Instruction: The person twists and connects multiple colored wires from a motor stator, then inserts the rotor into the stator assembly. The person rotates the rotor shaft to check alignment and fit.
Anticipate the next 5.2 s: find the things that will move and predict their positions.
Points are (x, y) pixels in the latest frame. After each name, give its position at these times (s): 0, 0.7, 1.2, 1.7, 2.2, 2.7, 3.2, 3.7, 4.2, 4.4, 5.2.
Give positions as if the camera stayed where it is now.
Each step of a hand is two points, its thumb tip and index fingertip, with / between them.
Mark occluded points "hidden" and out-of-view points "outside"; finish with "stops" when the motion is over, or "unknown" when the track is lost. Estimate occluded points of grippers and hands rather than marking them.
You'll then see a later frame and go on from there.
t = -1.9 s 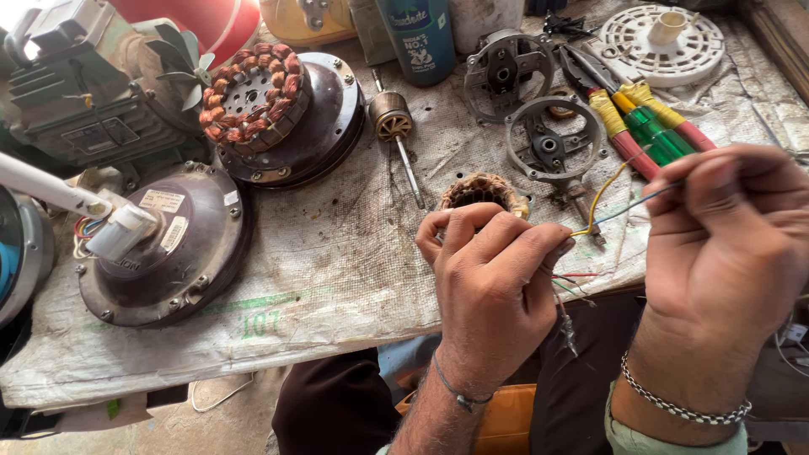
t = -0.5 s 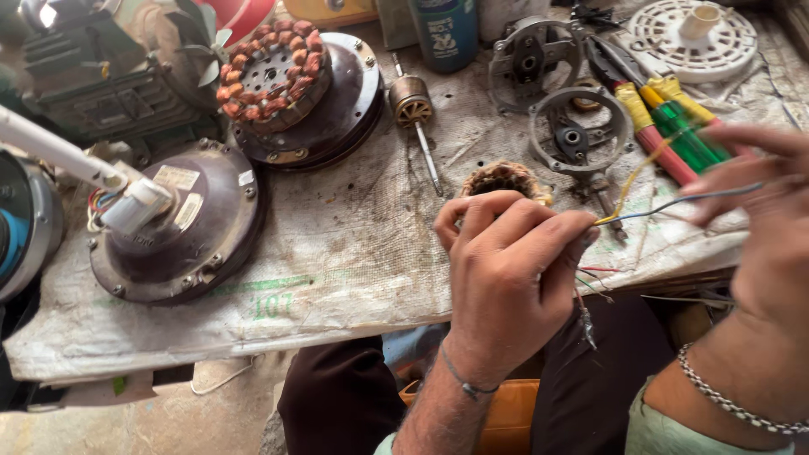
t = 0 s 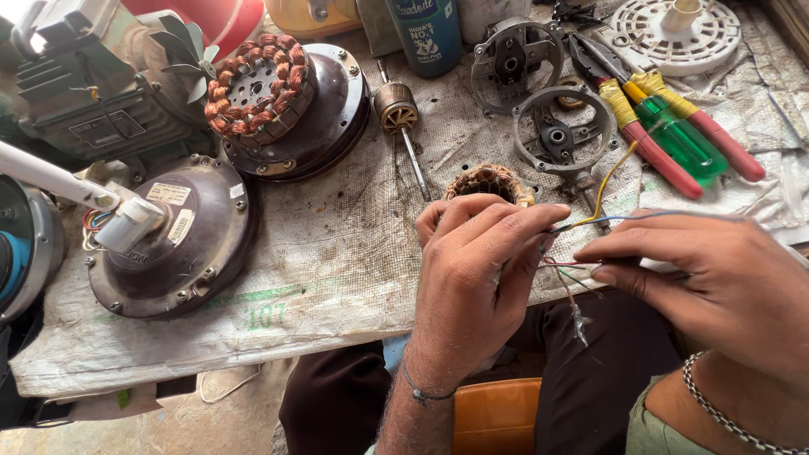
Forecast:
bunch of colored stator wires: (592, 227) (607, 242) (604, 237) (606, 240) (605, 237) (604, 232) (590, 225) (594, 226) (604, 214) (596, 216) (593, 220)
left hand: (548, 238)/(564, 210) (548, 255)/(569, 246) (561, 258)/(559, 250) (563, 256)/(557, 252) (535, 291)/(532, 272) (544, 252)/(537, 214) (544, 246)/(541, 228) (547, 239)/(545, 225) (550, 237)/(546, 230) (545, 237)/(543, 224) (542, 241)/(543, 229)
right hand: (607, 281)/(589, 252) (677, 247)/(670, 225) (642, 319)/(621, 288) (640, 327)/(623, 290) (697, 220)/(711, 214) (700, 204)/(711, 203) (580, 233)/(572, 175) (632, 206)/(635, 195) (802, 144)/(776, 169) (720, 153)/(712, 149) (713, 164)/(695, 183)

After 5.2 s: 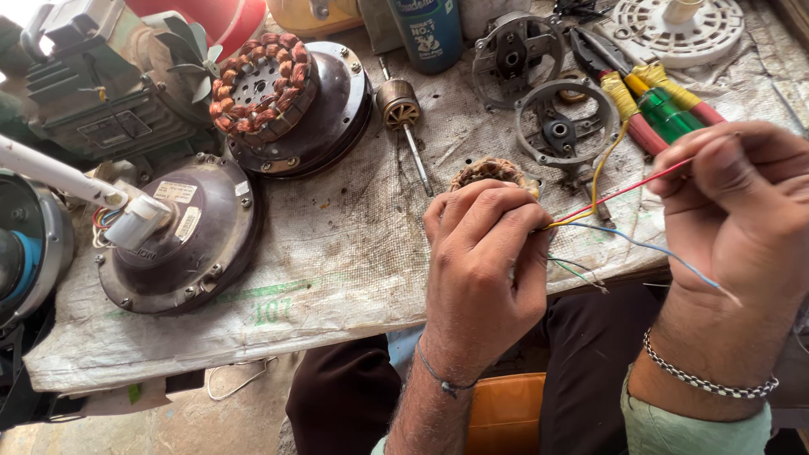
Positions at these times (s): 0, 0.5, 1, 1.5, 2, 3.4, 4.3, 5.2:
bunch of colored stator wires: (595, 214) (603, 210) (596, 213) (596, 215) (604, 213) (601, 213) (606, 214) (640, 214)
left hand: (545, 235)/(545, 222) (547, 233)/(547, 220) (543, 233)/(543, 221) (545, 235)/(545, 223) (548, 234)/(550, 219) (543, 232)/(546, 221) (557, 229)/(577, 205) (592, 249)/(622, 215)
right hand: (717, 155)/(698, 175) (808, 115)/(762, 151) (665, 179)/(714, 111) (667, 166)/(728, 138) (715, 168)/(759, 135) outside/(739, 140) (657, 224)/(653, 197) (682, 209)/(682, 206)

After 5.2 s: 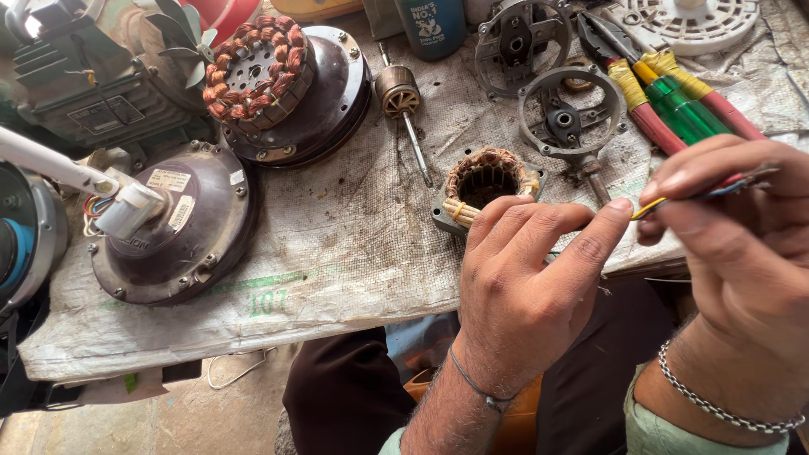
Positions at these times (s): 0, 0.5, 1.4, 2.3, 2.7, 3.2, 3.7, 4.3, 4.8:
bunch of colored stator wires: (645, 207) (623, 196) (606, 185) (603, 176) (592, 169) (601, 174) (601, 174) (603, 177) (603, 189)
left hand: (595, 242)/(626, 208) (557, 227)/(575, 201) (537, 262)/(566, 216) (553, 222)/(564, 203) (539, 225)/(559, 202) (538, 227)/(560, 207) (529, 227)/(553, 206) (535, 228)/(559, 207) (530, 236)/(561, 212)
right hand: (688, 202)/(688, 200) (805, 146)/(772, 138) (672, 233)/(683, 223) (644, 246)/(634, 170) (583, 204)/(603, 186) (789, 181)/(783, 176) (614, 235)/(675, 150) (775, 135)/(769, 127) (728, 148)/(695, 153)

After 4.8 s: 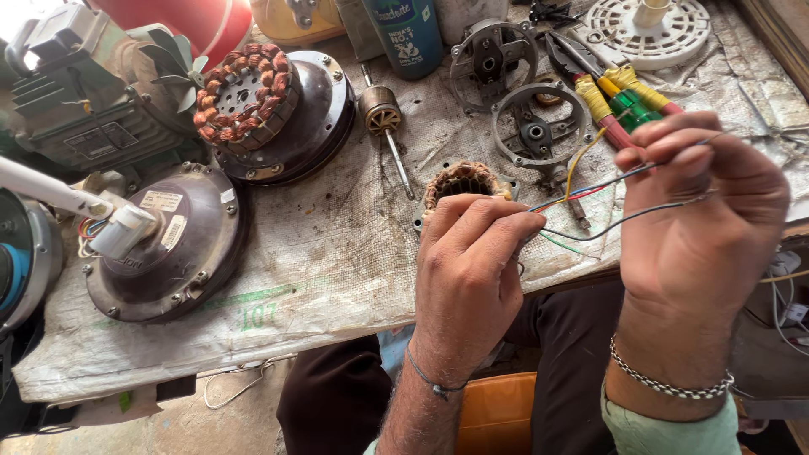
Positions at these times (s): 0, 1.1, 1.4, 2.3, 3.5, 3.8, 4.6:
left hand: (511, 244)/(538, 220) (515, 239)/(532, 217) (515, 242)/(533, 218) (518, 233)/(529, 212) (509, 233)/(520, 210) (499, 246)/(517, 224) (498, 241)/(507, 231)
right hand: (688, 155)/(659, 160) (723, 128)/(690, 136) (651, 176)/(722, 110) (560, 254)/(570, 218) (542, 246)/(547, 228) (597, 249)/(606, 231) (681, 205)/(668, 235)

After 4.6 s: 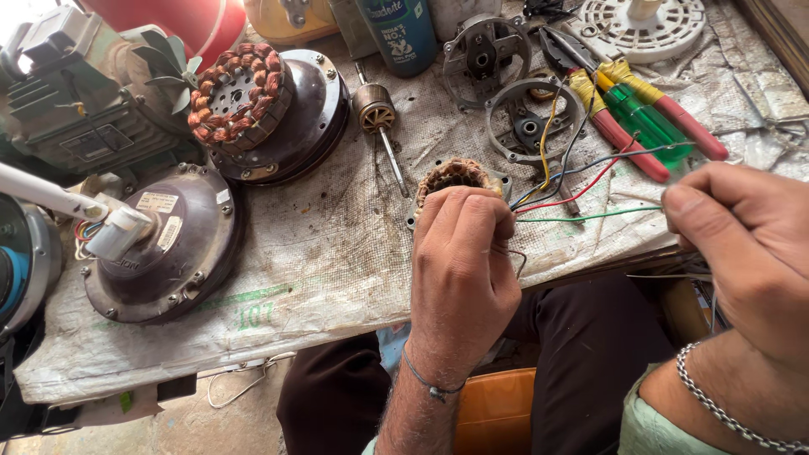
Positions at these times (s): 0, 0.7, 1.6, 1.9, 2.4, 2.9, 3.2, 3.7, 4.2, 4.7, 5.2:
left hand: (494, 237)/(503, 228) (494, 239)/(505, 228) (489, 242)/(501, 230) (492, 241)/(500, 229) (492, 237)/(500, 228) (492, 241)/(500, 229) (494, 239)/(501, 228) (494, 239)/(505, 228) (502, 226)/(503, 224) (476, 246)/(495, 212) (495, 233)/(498, 210)
right hand: (677, 198)/(665, 229) (665, 187)/(701, 191) (579, 253)/(588, 240) (641, 251)/(657, 245) (698, 199)/(686, 177) (585, 250)/(606, 213) (540, 245)/(541, 216) (647, 219)/(656, 226) (661, 292)/(651, 281) (521, 272)/(517, 248) (509, 251)/(499, 224)

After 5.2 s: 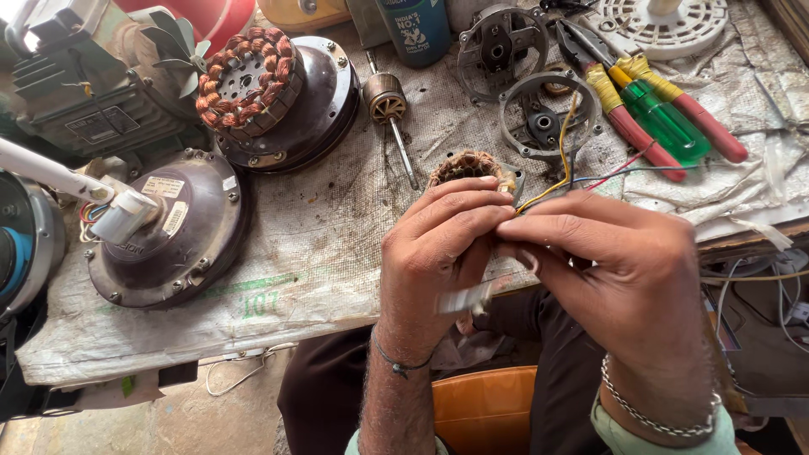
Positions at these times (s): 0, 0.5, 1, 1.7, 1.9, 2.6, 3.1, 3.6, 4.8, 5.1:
bunch of colored stator wires: (571, 185) (574, 199) (577, 201) (575, 206) (574, 206) (579, 204) (577, 206) (579, 207) (586, 210) (586, 211)
left hand: (504, 229)/(509, 205) (508, 222)/(513, 214) (509, 221)/(512, 216) (512, 217)/(510, 214) (510, 219)/(509, 215) (508, 222)/(513, 214) (509, 220)/(512, 215) (507, 219)/(510, 215) (580, 276)/(574, 260) (572, 278)/(571, 257)
right hand: (518, 247)/(509, 219) (574, 221)/(587, 217) (661, 172)/(653, 196) (746, 163)/(748, 172) (705, 225)/(731, 202) (729, 228)/(742, 237) (795, 235)/(758, 256) (716, 242)/(692, 262) (627, 255)/(637, 223) (616, 263)/(640, 242)

